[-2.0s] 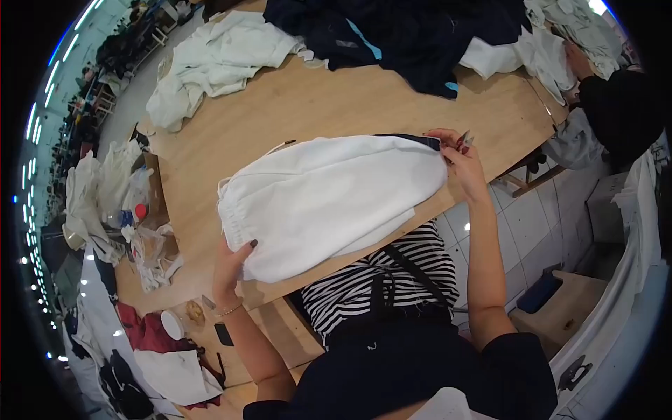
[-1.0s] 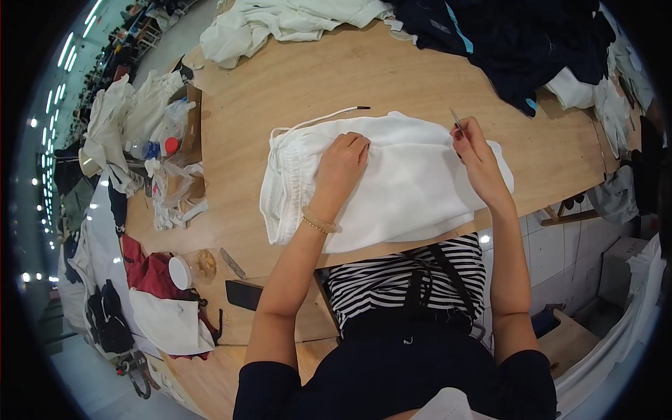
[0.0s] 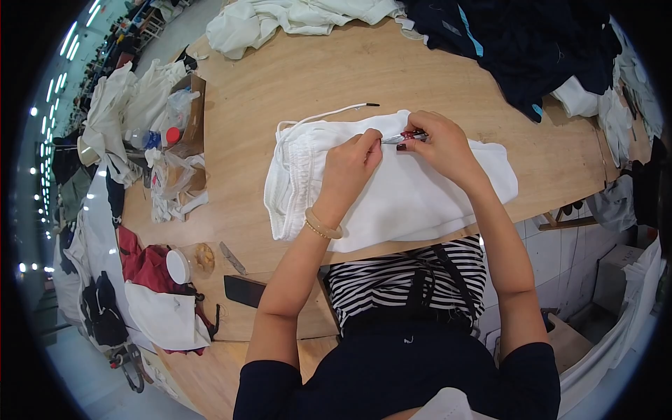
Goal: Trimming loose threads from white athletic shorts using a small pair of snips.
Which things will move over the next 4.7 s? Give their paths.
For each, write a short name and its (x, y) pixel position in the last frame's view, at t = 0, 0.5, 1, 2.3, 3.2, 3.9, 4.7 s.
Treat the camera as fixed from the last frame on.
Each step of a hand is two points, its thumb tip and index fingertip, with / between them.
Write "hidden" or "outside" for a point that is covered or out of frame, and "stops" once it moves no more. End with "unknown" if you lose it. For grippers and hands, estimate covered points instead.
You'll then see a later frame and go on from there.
small red-handled thread snips: (404, 138) (431, 128) (437, 127) (444, 136) (427, 146) (410, 155) (418, 157)
left hand: (379, 146)/(377, 141) (298, 143)/(293, 136) (253, 149)/(254, 148) (374, 166)/(334, 115) (380, 170)/(343, 118) (381, 174)/(346, 123) (329, 229)/(299, 151)
right hand: (409, 144)/(416, 136) (427, 137)/(435, 130) (429, 132)/(434, 132) (412, 144)/(413, 136) (416, 163)/(428, 143) (407, 164)/(422, 150) (402, 157)/(388, 143)

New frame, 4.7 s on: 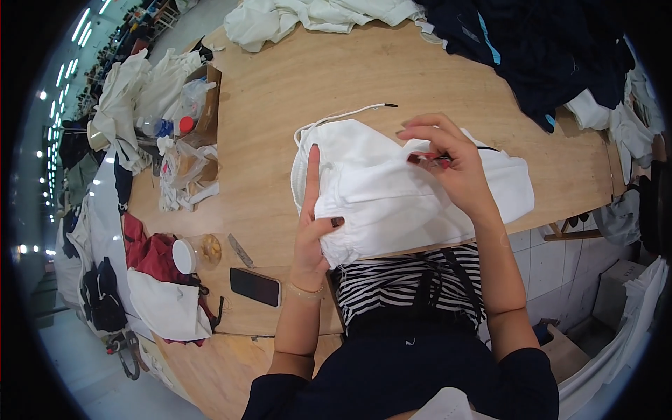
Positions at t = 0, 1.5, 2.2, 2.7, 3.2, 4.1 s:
white athletic shorts: (399, 194) (409, 204) stops
small red-handled thread snips: (436, 160) (417, 178) (449, 159) (462, 152) (432, 161) (428, 172)
left hand: (344, 226)/(317, 146) (396, 169)/(389, 164) (399, 170)/(400, 160) (400, 169)/(403, 160) (394, 176)/(387, 169) (380, 174)/(376, 160)
right hand: (419, 159)/(407, 144) (418, 168)/(410, 157) (434, 156)/(428, 143) (444, 154)/(440, 139) (427, 166)/(418, 154) (425, 161)/(421, 151)

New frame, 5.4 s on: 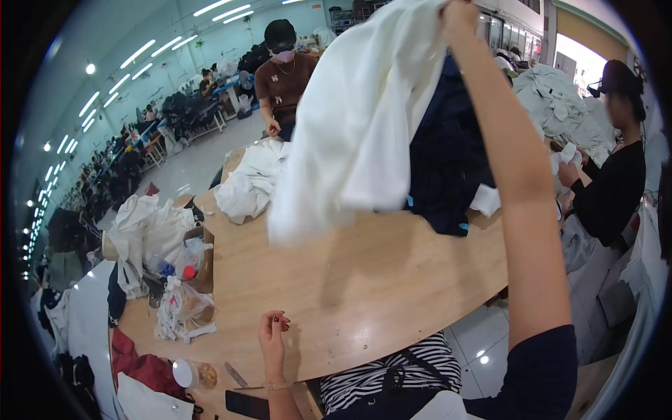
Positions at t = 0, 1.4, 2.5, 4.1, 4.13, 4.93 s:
white athletic shorts: (357, 121) (483, 112) stops
white athletic shorts: hidden (308, 164) (262, 177) (390, 313) (388, 315) (373, 319)
small red-handled thread snips: hidden (404, 244) (410, 241) hidden hidden (433, 290)
left hand: (276, 317)/(282, 315) (338, 248)/(343, 232) outside (413, 230)/(413, 232) (404, 225)/(407, 228) (352, 303)/(352, 298)
right hand: outside (406, 249)/(406, 236) (407, 245)/(411, 238) (399, 253)/(391, 254) (398, 252)/(391, 252) (427, 294)/(426, 287)

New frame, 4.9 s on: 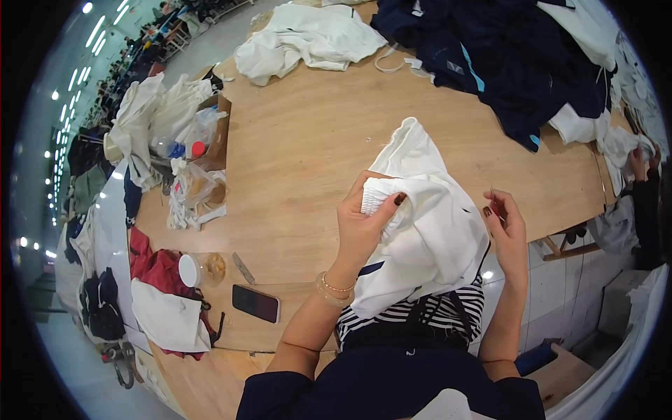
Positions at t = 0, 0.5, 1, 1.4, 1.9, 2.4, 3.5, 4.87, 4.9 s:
white athletic shorts: (420, 226) (416, 229) (419, 230) (430, 234) (429, 240) (427, 239) (425, 238) (423, 24) outside
small red-handled thread snips: (496, 208) (444, 210) (460, 208) (485, 199) (458, 214) (459, 213) (457, 213) (510, 184) (499, 176)
left hand: (397, 197)/(398, 190) (420, 206)/(418, 197) (416, 211)/(414, 199) (415, 217)/(415, 201) (421, 233)/(430, 215) stops
right hand: (487, 210)/(488, 200) (441, 206)/(436, 191) (443, 205)/(446, 198) (479, 210)/(483, 176) (462, 224)/(465, 205) (462, 223)/(466, 205) (463, 220)/(468, 204) (485, 170)/(449, 137) (474, 155)/(428, 122)

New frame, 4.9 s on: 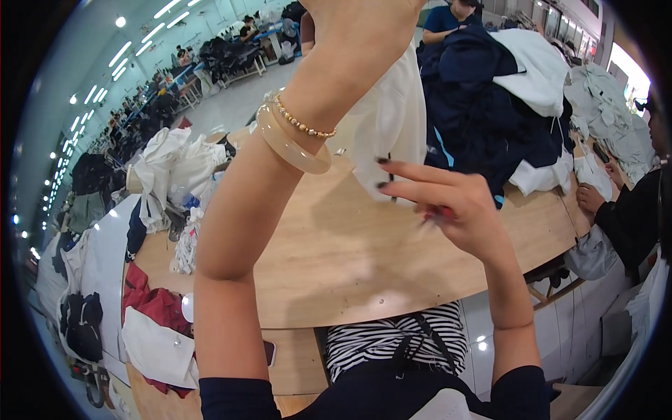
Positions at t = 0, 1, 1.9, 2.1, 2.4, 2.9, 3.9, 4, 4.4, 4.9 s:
white athletic shorts: (386, 121) (430, 201) (403, 291) stops
small red-handled thread snips: (439, 213) (501, 82) (431, 243) (444, 242) (444, 245) (432, 240) (407, 230) (428, 214) (427, 221) (418, 244)
left hand: outside (362, 169)/(369, 157) (390, 270)/(386, 259) (397, 269)/(383, 259) (392, 265)/(385, 264) (369, 246)/(362, 241) (391, 271)/(379, 255) (388, 268)/(380, 257) (384, 263)/(383, 261) (396, 262)/(392, 258)
right hand: (424, 205)/(391, 185) (478, 108)/(485, 103) (414, 241)/(411, 239) (425, 245)/(423, 243) (425, 246)/(424, 246) unknown

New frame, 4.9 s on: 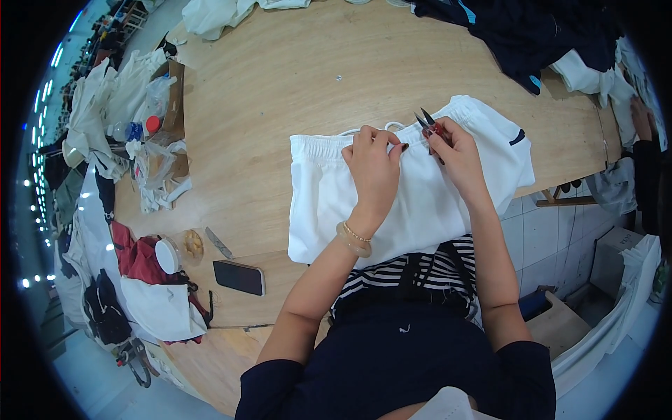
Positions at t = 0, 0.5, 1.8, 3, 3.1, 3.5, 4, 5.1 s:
small red-handled thread snips: (432, 125) (432, 127) (410, 156) (407, 153) (407, 150) (460, 105) (442, 120) (440, 128)
left hand: (400, 147)/(394, 143) (322, 110)/(322, 102) (382, 165)/(380, 139) (385, 166)/(381, 140) (386, 166)/(382, 140) (391, 164)/(382, 140) (380, 149)/(376, 142) (381, 159)/(376, 156)
right hand: (428, 135)/(426, 134) (428, 136)/(427, 140) (412, 155)/(424, 153) (410, 153)/(420, 153) (410, 150)/(418, 151) (464, 105)/(461, 107) (454, 116)/(444, 123) (453, 126)/(445, 134)

